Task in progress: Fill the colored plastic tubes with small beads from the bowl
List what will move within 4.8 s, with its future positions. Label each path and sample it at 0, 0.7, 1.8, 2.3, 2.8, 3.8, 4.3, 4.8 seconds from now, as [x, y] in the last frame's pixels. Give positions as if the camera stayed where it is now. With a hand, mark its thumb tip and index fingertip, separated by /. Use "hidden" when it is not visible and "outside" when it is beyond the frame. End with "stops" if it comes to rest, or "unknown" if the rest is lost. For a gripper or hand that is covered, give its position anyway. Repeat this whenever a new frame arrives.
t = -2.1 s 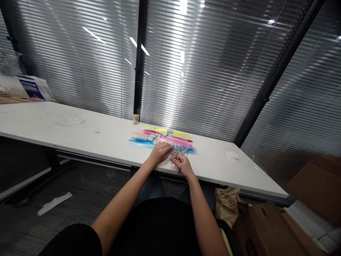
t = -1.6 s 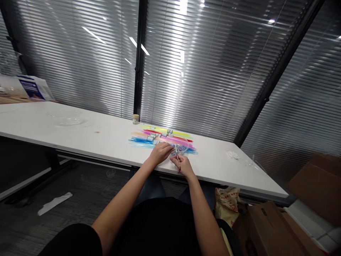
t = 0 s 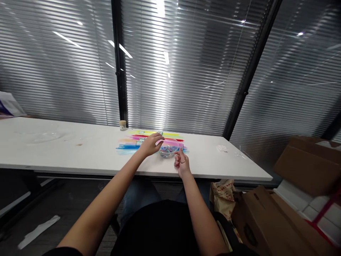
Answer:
left hand: [162, 142]/[166, 141] [168, 154]/[173, 154] [166, 157]/[173, 157] [159, 153]/[169, 151] [164, 155]/[171, 154] unknown

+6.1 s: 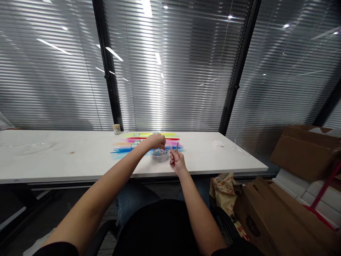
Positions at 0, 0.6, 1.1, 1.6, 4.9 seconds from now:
left hand: [165, 150]/[162, 149] [162, 148]/[163, 150] [161, 148]/[163, 150] [162, 149]/[162, 151] [116, 158]/[123, 153]

